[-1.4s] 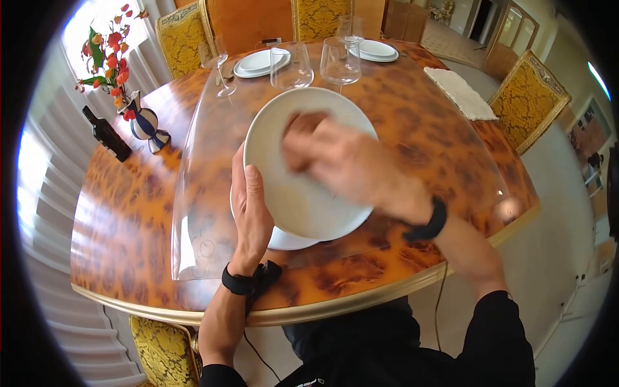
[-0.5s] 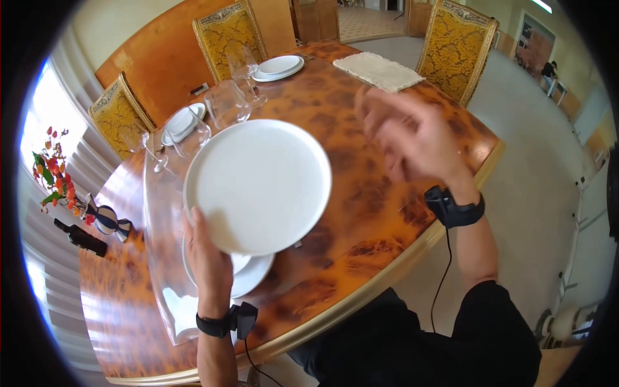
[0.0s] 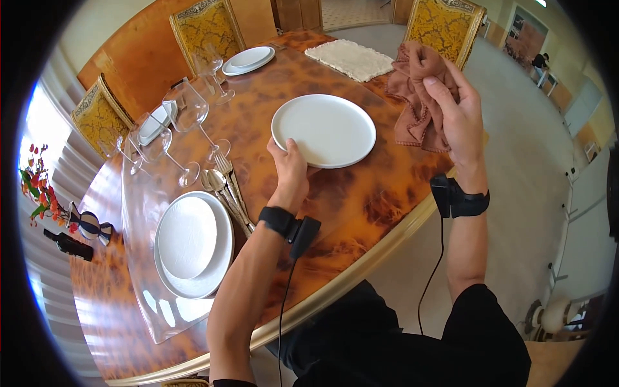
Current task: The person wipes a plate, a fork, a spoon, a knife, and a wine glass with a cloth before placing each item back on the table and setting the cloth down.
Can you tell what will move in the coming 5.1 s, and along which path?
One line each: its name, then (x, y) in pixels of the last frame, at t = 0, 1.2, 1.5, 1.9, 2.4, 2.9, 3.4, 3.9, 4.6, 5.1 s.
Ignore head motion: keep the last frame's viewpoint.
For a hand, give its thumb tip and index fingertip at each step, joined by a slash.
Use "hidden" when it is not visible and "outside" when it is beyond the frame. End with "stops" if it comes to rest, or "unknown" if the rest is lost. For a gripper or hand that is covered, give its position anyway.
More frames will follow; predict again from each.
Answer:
small white plate: (187, 237) (187, 237) (186, 240) (178, 237) (175, 230) (156, 217) (285, 125) (324, 131) stops
brown cloth: (418, 97) (255, 140) (173, 223) (167, 242) (152, 232) (188, 230) (391, 96) (414, 112) (391, 114) (244, 156)
left hand: (291, 138)/(282, 134) (139, 221)/(137, 210) (163, 244)/(158, 242) (152, 234)/(159, 229) (134, 231)/(153, 215) (122, 233)/(128, 227) (258, 137)/(265, 125) (292, 141)/(289, 130) (290, 146)/(279, 138) (233, 201)/(226, 203)
right hand: (429, 77)/(424, 53) (248, 122)/(239, 88) (186, 228)/(166, 201) (183, 253)/(162, 233) (167, 244)/(147, 225) (208, 245)/(190, 233) (396, 83)/(395, 59) (418, 99)/(417, 79) (397, 102)/(392, 78) (238, 152)/(227, 127)

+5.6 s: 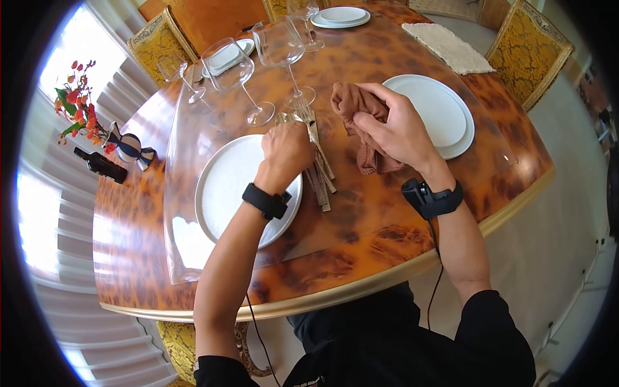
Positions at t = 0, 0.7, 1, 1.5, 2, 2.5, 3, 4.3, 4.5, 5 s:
brown cloth: (362, 121) (361, 122) (353, 117) (254, 98) (260, 134) (313, 55) (309, 64) (299, 50) (268, 114) (314, 27)
metal fork: (317, 145) (315, 154) (313, 114) (287, 117) (256, 122) (263, 117) (277, 128) (259, 121) (269, 132) (270, 126)
left hand: (302, 145)/(297, 143) (321, 133)/(306, 130) (312, 114)/(305, 123) (262, 133)/(262, 123) (251, 140)/(256, 139) (253, 145)/(266, 146) (264, 150)/(276, 142) (258, 149)/(271, 158) (273, 149)/(281, 159) (267, 154)/(273, 162)
right hand: (360, 115)/(355, 95) (359, 118)/(357, 95) (354, 115)/(354, 88) (275, 116)/(250, 85) (260, 111)/(254, 118) (332, 23)/(311, 41) (318, 21)/(305, 28) (277, 62)/(288, 50) (268, 105)/(263, 115) (298, 23)/(300, 21)

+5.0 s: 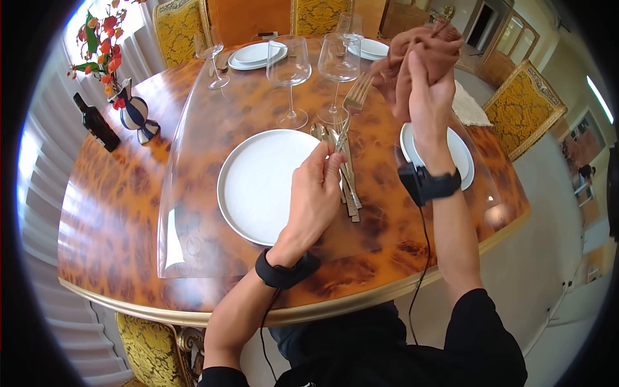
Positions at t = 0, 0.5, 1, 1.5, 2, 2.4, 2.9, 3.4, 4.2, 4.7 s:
brown cloth: (416, 66) (500, 101) (489, 129) (489, 132) (485, 131) (475, 130) (472, 130) (470, 131) (375, 115) (395, 102)
metal fork: (344, 131) (373, 151) (393, 155) stops
metal spoon: hidden (355, 155) (355, 155) (355, 155) (355, 155) (355, 155) (355, 155) (354, 164) (360, 145) (364, 138)
left hand: (336, 155)/(337, 164) (378, 156)/(378, 170) (399, 163)/(387, 153) (393, 158)/(387, 154) (389, 153)/(376, 139) (346, 167)/(333, 159) (350, 166)/(337, 158) (357, 154)/(338, 164) (352, 160)/(354, 153) (350, 162)/(354, 146)
right hand: (406, 57)/(405, 55) (502, 93)/(502, 86) (490, 123)/(491, 118) (489, 124)/(490, 118) (486, 124)/(485, 117) (474, 123)/(474, 119) (471, 123)/(471, 119) (468, 125)/(469, 120) (371, 113)/(370, 102) (391, 98)/(391, 89)

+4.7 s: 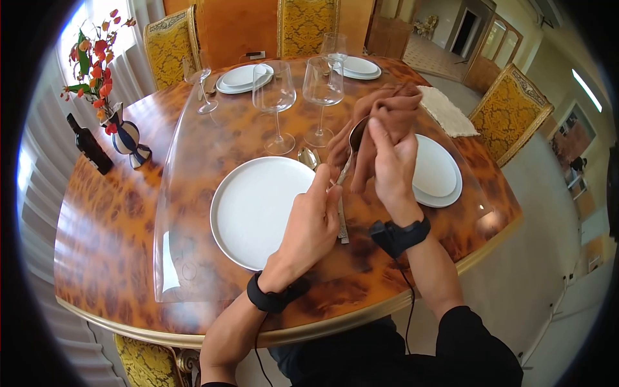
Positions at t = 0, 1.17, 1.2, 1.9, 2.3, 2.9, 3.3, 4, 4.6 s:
brown cloth: (377, 126) (344, 165) (338, 169) (381, 114) (352, 130) (372, 128) (379, 88) (345, 155) (337, 185)
metal spoon: (346, 166) (346, 146) (342, 146) (350, 157) (339, 165) (345, 152) (345, 157) (345, 128) (341, 149)
left hand: (335, 189)/(338, 173) (327, 193)/(337, 200) (324, 193)/(335, 199) (340, 194)/(336, 212) (335, 190)/(337, 211) (335, 190)/(339, 210) (334, 190)/(334, 210) (331, 190)/(325, 187) (352, 197)/(343, 173)
right hand: (372, 123)/(373, 113) (344, 158)/(325, 163) (337, 165)/(322, 170) (378, 108)/(367, 105) (347, 150)/(366, 111) (401, 116)/(367, 108) (379, 84)/(382, 70) (349, 153)/(336, 150) (364, 159)/(335, 152)

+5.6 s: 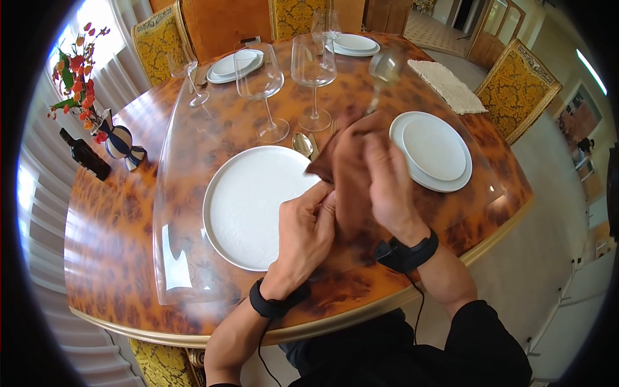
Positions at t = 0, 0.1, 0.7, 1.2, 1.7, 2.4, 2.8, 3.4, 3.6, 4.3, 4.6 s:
brown cloth: (350, 169) (334, 179) (333, 179) (338, 189) (359, 168) (355, 171) (280, 148) (277, 166) (277, 167) (281, 168) (285, 168)
metal spoon: (368, 121) (342, 111) (365, 128) (488, 98) (464, 141) (460, 137) (457, 132) stops
metal fork: (338, 153) (338, 153) (338, 153) (338, 153) (338, 153) (338, 153) (338, 153) (334, 161) (323, 172) stops
left hand: (333, 193)/(335, 199) (326, 192)/(333, 198) (354, 201)/(345, 165) (350, 204)/(350, 189) (370, 162)/(363, 169) (364, 169)/(359, 176) (272, 139)/(292, 142) (269, 160)/(277, 158) (268, 161)/(278, 159) (273, 163)/(282, 160) (277, 165)/(283, 155)
right hand: (363, 143)/(343, 141) (342, 155)/(328, 146) (354, 160)/(342, 141) (488, 102)/(473, 105) (462, 138)/(462, 145) (460, 139)/(461, 137) (462, 131)/(462, 133) (336, 177)/(346, 178) (334, 173)/(342, 176) (339, 181)/(351, 188) (336, 181)/(337, 175)

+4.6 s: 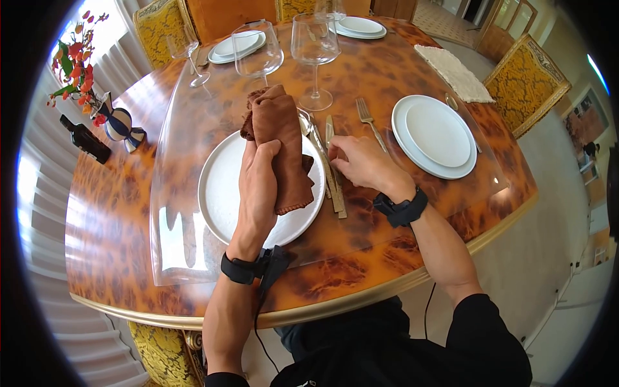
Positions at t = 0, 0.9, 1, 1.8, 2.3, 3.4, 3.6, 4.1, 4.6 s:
brown cloth: (280, 145) (279, 146) (279, 143) (290, 138) (262, 130) (325, 157) (316, 156) (325, 163) (330, 164)
metal table knife: (336, 166) (355, 137) (351, 105) (288, 129) (307, 114) (336, 105) (338, 105) (350, 108) (359, 105)
left hand: (272, 142)/(279, 131) (272, 138)/(279, 126) (264, 135)/(277, 123) (290, 142)/(296, 132) (265, 131)/(278, 131) (342, 159)/(338, 158) (335, 155)/(332, 147) (346, 166)/(345, 164) (348, 168)/(348, 165)
right hand: (335, 161)/(336, 155) (354, 145)/(363, 151) (353, 120)/(357, 134) (317, 157)/(318, 161) (333, 132)/(328, 124) (332, 128)/(329, 132) (329, 135)/(332, 127) (347, 117)/(329, 106) (354, 116)/(335, 113)

